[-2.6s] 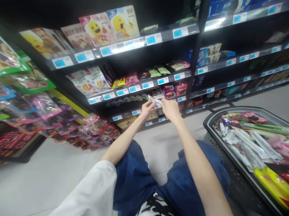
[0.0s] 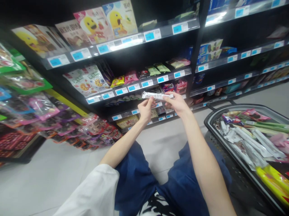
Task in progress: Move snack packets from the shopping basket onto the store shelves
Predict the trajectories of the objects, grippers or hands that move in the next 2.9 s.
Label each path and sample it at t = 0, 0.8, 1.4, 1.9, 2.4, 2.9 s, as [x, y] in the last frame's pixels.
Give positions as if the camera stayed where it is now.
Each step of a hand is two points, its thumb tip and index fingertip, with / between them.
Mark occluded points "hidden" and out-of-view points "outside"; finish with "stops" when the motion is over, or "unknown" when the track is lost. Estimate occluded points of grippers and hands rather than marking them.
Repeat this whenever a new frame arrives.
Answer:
white snack bar packet: [158, 96] [156, 97] [157, 99] [157, 99] [163, 98] [165, 103]
left hand: [153, 97]/[154, 101] [154, 98]/[153, 98] [156, 101]/[153, 99] [155, 101]/[153, 98] [159, 103]/[156, 98] [161, 104]/[159, 103]
right hand: [162, 97]/[164, 94] [162, 98]/[164, 94] [162, 103]/[164, 96] [161, 101]/[164, 96] [172, 98]/[170, 91] [175, 108]/[175, 99]

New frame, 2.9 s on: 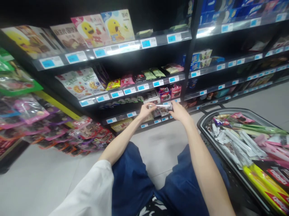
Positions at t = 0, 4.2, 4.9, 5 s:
white snack bar packet: hidden [202, 98] [158, 102] [156, 102]
left hand: [157, 107]/[155, 106] [193, 98]/[186, 95] [152, 105]/[148, 104] [151, 105]/[147, 104]
right hand: [170, 111]/[170, 103] [159, 122]/[158, 117] [166, 106]/[169, 96] [166, 106]/[166, 95]

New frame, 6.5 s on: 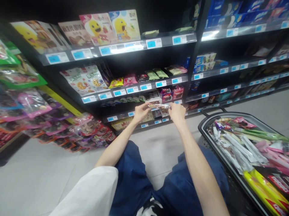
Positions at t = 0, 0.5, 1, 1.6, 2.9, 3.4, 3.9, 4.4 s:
left hand: [150, 109]/[151, 104] [151, 107]/[151, 103] [148, 103]/[149, 104] [149, 105]/[149, 101] [150, 108]/[147, 109] [149, 108]/[147, 109] [150, 109]/[147, 109] [151, 107]/[151, 104]

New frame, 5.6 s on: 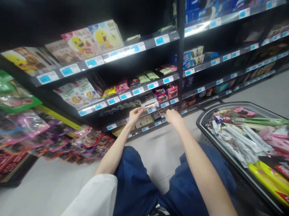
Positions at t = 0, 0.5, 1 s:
white snack bar packet: [147, 107] [145, 100] hidden
left hand: [144, 110]/[144, 109] [142, 102]/[140, 100] unknown
right hand: [166, 116]/[167, 115] [167, 123]/[163, 120] [168, 123]/[164, 120]

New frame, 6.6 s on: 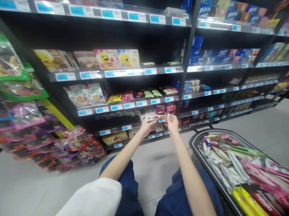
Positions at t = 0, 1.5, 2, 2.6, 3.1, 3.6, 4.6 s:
left hand: [158, 121]/[156, 115] [157, 119]/[158, 118] [147, 112]/[151, 113] [148, 112]/[150, 114] [149, 113]/[149, 115] [147, 113]/[148, 114] [146, 114]/[146, 114]

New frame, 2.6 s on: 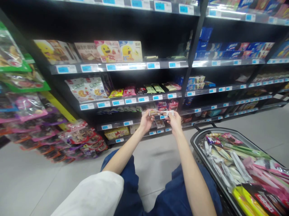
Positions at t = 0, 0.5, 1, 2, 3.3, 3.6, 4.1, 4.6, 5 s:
white snack bar packet: [161, 113] [161, 113] [160, 113] [158, 114] [163, 113] [167, 117] [169, 122] [165, 133] [165, 132]
left hand: [150, 108]/[151, 110] [150, 109]/[151, 111] [149, 109]/[149, 110] [148, 110]/[148, 110] [154, 113]/[155, 114] [163, 123]/[164, 121] [169, 136]/[170, 133] [179, 142]/[177, 141] [179, 142]/[177, 142]
right hand: [168, 111]/[169, 112] [168, 111]/[169, 112] [166, 111]/[167, 112] [168, 110]/[167, 111] [172, 108]/[173, 109] [173, 107]/[175, 110] [166, 111]/[170, 112] [155, 129]/[155, 126] [155, 126]/[156, 124]

